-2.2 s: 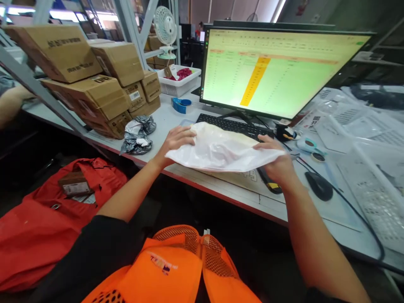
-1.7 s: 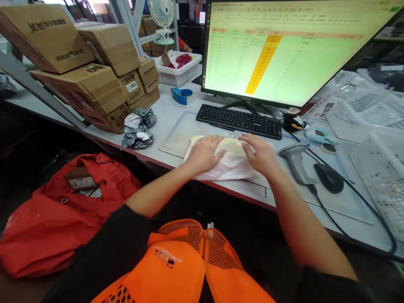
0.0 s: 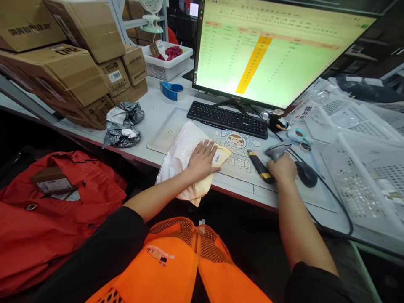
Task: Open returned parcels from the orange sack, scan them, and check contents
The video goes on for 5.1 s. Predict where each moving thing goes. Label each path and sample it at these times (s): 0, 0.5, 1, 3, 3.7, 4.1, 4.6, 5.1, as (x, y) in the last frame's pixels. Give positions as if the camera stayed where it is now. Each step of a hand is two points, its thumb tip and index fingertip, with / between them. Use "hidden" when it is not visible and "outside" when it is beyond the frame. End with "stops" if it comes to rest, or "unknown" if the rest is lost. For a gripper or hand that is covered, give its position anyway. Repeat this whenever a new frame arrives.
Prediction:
gray plastic mailer bag: (124, 125) (124, 125) (124, 125) (171, 120) (217, 153) (216, 159) (206, 169) (203, 171)
gray barcode scanner: (280, 157) (252, 159) (287, 155) (287, 162) stops
right hand: (271, 160)/(283, 156) (251, 171)/(253, 172) (278, 156)/(286, 158) (352, 179)/(343, 172) (252, 139)/(252, 139) (250, 147)/(251, 135) (217, 181)/(211, 176) (213, 172)/(216, 158)

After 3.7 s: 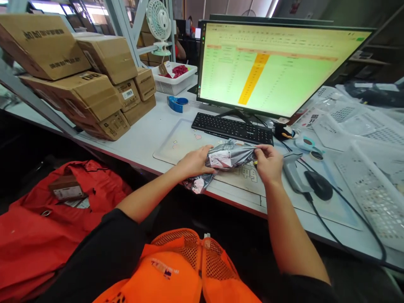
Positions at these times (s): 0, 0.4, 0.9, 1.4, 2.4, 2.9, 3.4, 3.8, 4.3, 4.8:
gray plastic mailer bag: (220, 162) (218, 168) (210, 178) (206, 180) (209, 182) (210, 181) (209, 181) (208, 184) (207, 184) (199, 178)
gray barcode scanner: (294, 173) (294, 173) (294, 173) (294, 173) (290, 168) (298, 160) (295, 164) (293, 167) (295, 170) (295, 170)
left hand: (214, 172)/(213, 148) (221, 158)/(215, 161) (208, 153)/(204, 159) (218, 181)/(223, 166) (224, 184)/(231, 167) (223, 178)/(226, 157) (213, 188)/(213, 161) (206, 171)/(202, 163) (202, 168)/(197, 168) (197, 153)/(189, 155)
right hand: (253, 148)/(254, 148) (251, 156)/(251, 144) (220, 191)/(213, 185) (216, 182)/(219, 167) (290, 170)/(307, 167) (288, 165)/(296, 171) unknown

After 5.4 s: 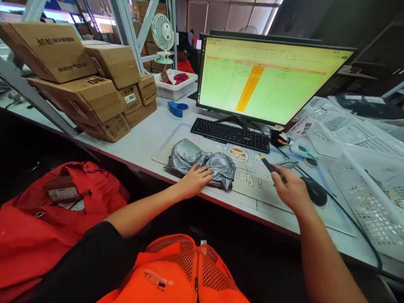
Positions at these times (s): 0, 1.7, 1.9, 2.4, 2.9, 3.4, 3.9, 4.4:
gray plastic mailer bag: (202, 164) (194, 167) (196, 167) (196, 162) (202, 166) (206, 162) (166, 142) (165, 145)
black and yellow utility knife: (273, 169) (261, 179) stops
round white container: hidden (213, 171) (213, 171) (216, 167) (238, 158) stops
round white container: hidden hidden hidden hidden hidden hidden (228, 158) (214, 170)
translucent bubble wrap: hidden hidden hidden hidden hidden hidden (226, 159) (213, 171)
right hand: (270, 173)/(267, 165) (225, 193)/(224, 197) (229, 189)/(226, 192) (222, 165)/(225, 163) (219, 163)/(215, 162) (194, 167)/(195, 168) (236, 160)/(233, 165) (226, 158)/(219, 173)

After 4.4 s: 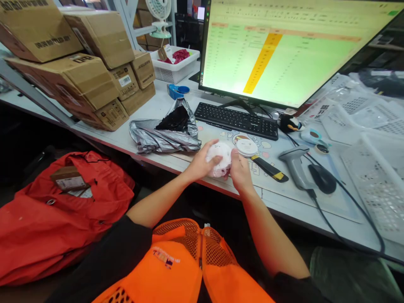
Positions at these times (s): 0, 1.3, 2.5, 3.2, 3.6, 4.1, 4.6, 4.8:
gray barcode scanner: (297, 167) (297, 167) (294, 148) (289, 148) (296, 161) stops
round white container: (246, 147) (246, 147) (238, 153) stops
round white container: (219, 159) (260, 145) (238, 146) stops
left hand: (224, 157)/(219, 141) (213, 160)/(207, 162) (236, 161)/(235, 142) (239, 161)/(234, 141) (236, 159)/(232, 141) stops
right hand: (233, 146)/(225, 162) (264, 143)/(259, 148) (283, 156)/(285, 159) (282, 152)/(287, 154) (265, 140)/(269, 134) (301, 141)/(300, 136) (315, 172)/(318, 165) (318, 172)/(320, 166)

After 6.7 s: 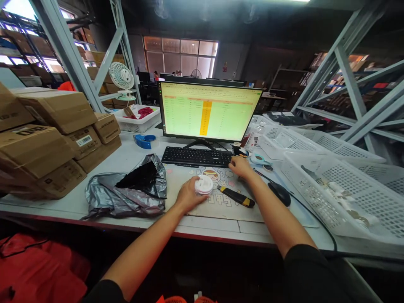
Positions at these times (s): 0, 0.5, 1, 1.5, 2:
round white container: (204, 189) (205, 189) (205, 190) (206, 187) (218, 201)
round white container: (204, 183) (204, 183) (205, 184) (206, 182) (223, 208)
black computer mouse: (280, 194) (276, 191) (273, 191) (273, 189) (293, 201)
left hand: (206, 196)/(200, 179) (207, 197)/(201, 179) (208, 197)/(201, 179) (207, 195)/(201, 177) (216, 212)/(222, 203)
right hand: (231, 164)/(232, 166) (273, 191)/(275, 183) (270, 192)/(270, 183) (270, 183)/(271, 173) (222, 216)/(226, 207)

